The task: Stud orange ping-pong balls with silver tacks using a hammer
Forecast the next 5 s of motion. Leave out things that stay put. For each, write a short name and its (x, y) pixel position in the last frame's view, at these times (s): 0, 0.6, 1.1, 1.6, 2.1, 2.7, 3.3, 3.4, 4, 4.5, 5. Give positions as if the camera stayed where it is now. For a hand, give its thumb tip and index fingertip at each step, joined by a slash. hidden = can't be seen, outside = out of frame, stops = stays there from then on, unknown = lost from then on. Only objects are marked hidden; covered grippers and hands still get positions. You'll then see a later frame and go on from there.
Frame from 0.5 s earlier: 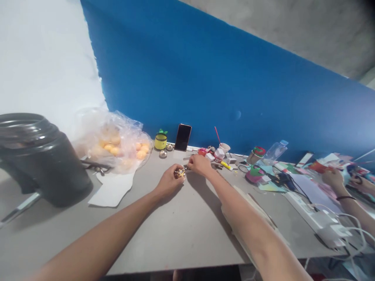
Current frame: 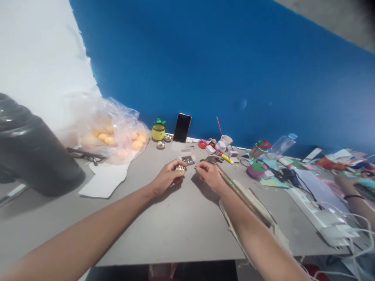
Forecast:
tack-studded orange ping-pong ball: (180, 169) (179, 175) (177, 173) (184, 173) (184, 171) (183, 173) (183, 175) stops
silver tack: (195, 168) (189, 175) (187, 173) (191, 171) (194, 172) (192, 174) (193, 172) (193, 171) (193, 173) (193, 175) (190, 177)
left hand: (185, 173)/(185, 168) (188, 176)/(190, 177) (188, 174)/(185, 178) (188, 171)/(190, 171) (191, 178)/(189, 168) (188, 179)/(188, 170) (187, 181)/(190, 172) (187, 181)/(189, 172) (188, 180)/(188, 171) (190, 181)/(190, 172) (191, 182)/(192, 175)
right hand: (196, 168)/(197, 171) (191, 176)/(192, 179) (190, 177)/(187, 176) (192, 172)/(193, 174) (194, 171)/(195, 172) (192, 174)/(193, 175) (192, 174)/(193, 173) (193, 173)/(194, 172) (193, 174)/(194, 174) (192, 176)/(193, 176) (190, 179)/(190, 178)

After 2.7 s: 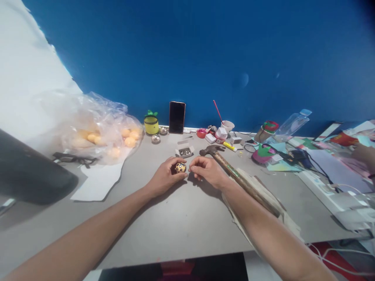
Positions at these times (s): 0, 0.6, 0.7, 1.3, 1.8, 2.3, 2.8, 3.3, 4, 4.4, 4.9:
left hand: (186, 174)/(186, 163) (185, 176)/(188, 166) (185, 175)/(187, 166) (186, 175)/(186, 165) (188, 176)/(188, 166) (189, 177)/(191, 168) stops

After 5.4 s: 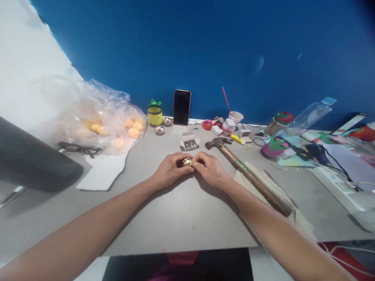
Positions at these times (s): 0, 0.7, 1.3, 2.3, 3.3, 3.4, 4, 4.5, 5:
wooden-handled claw hammer: (241, 168) (241, 168) (241, 168) (242, 166) (247, 160) (246, 156) (233, 148) (230, 154) (231, 149)
tack-studded orange ping-pong ball: (187, 162) (187, 161) (188, 163) (182, 154) (184, 157) stops
left hand: (194, 168)/(195, 163) (193, 168)/(195, 164) (195, 170)/(197, 161) (189, 158)/(188, 148) (191, 165)/(189, 151) (190, 164)/(188, 152) (189, 165)/(188, 155) stops
right hand: (193, 164)/(195, 167) (193, 163)/(193, 165) (190, 162)/(194, 162) (213, 149)/(213, 147) (225, 147)/(226, 143) (225, 145)/(226, 139) (210, 146)/(210, 135) (207, 149)/(205, 140) (213, 146)/(206, 139)

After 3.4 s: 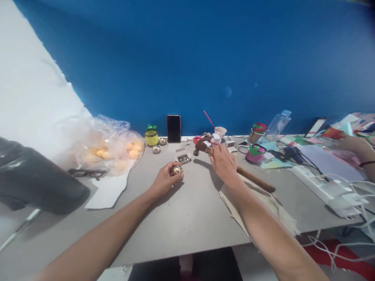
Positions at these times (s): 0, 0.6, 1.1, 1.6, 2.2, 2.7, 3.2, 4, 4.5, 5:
wooden-handled claw hammer: (231, 164) (216, 158) (215, 163) (214, 159) (220, 158) (234, 169) (232, 172) (233, 176) stops
left hand: (184, 176)/(182, 166) (183, 177)/(183, 168) (184, 177)/(181, 169) (185, 177)/(181, 169) (184, 177)/(182, 169) (183, 172)/(184, 169) (186, 174)/(184, 167) (175, 164)/(179, 162) (172, 162)/(178, 163) (170, 162)/(176, 161)
right hand: (213, 156)/(213, 152) (199, 158)/(198, 150) (196, 161)/(195, 154) (200, 158)/(194, 153) (203, 157)/(199, 151) (214, 161)/(215, 157) (210, 158)/(210, 155) (201, 162)/(200, 164) (198, 158)/(196, 160) (191, 149)/(189, 151)

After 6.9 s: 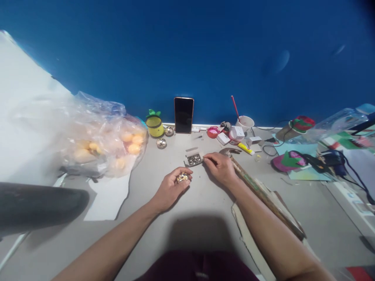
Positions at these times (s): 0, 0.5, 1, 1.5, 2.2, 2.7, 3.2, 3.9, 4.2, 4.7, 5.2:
tack-studded orange ping-pong ball: (182, 178) (184, 179) (178, 172) (179, 174) (184, 176) (186, 175) (181, 176) (192, 175) (202, 172) (189, 173) (191, 173)
left hand: (191, 180)/(191, 174) (194, 183)/(191, 172) (185, 177)/(185, 165) (188, 177)/(183, 169) (184, 178)/(188, 172) (188, 181)/(186, 168) (184, 178)/(180, 175) (181, 182)/(188, 175) (200, 184)/(201, 168) (189, 177)/(190, 172) (196, 182)/(194, 167)
right hand: (205, 158)/(202, 160) (205, 158)/(202, 160) (205, 158)/(202, 161) (205, 159)/(202, 161) (205, 159)/(202, 161) (204, 159)/(201, 161) (204, 159)/(201, 160) (203, 159)/(202, 159) (201, 160)/(199, 162) (191, 173)/(189, 171) (194, 167)/(193, 176)

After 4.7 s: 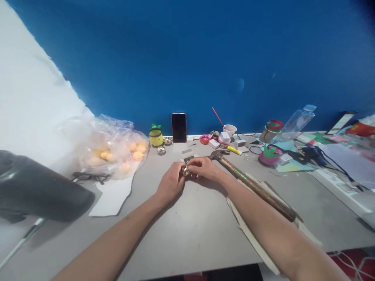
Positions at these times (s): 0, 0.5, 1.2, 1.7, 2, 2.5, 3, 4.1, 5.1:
tack-studded orange ping-pong ball: (185, 170) (186, 168) (186, 170) (177, 165) (176, 166) (176, 165) (178, 166) stops
left hand: (185, 173)/(187, 169) (190, 172)/(189, 164) (188, 170)/(189, 164) (181, 166)/(179, 162) (179, 167)/(178, 162) (179, 166)/(179, 162) (181, 166)/(179, 162) (182, 167)/(180, 162) (185, 172)/(181, 162)
right hand: (187, 169)/(186, 169) (188, 159)/(189, 173) (187, 171)/(185, 168) (194, 157)/(192, 158) (187, 165)/(189, 165) (187, 167)/(188, 167) (187, 168)/(190, 168) (191, 160)/(193, 162) (186, 167)/(187, 166)

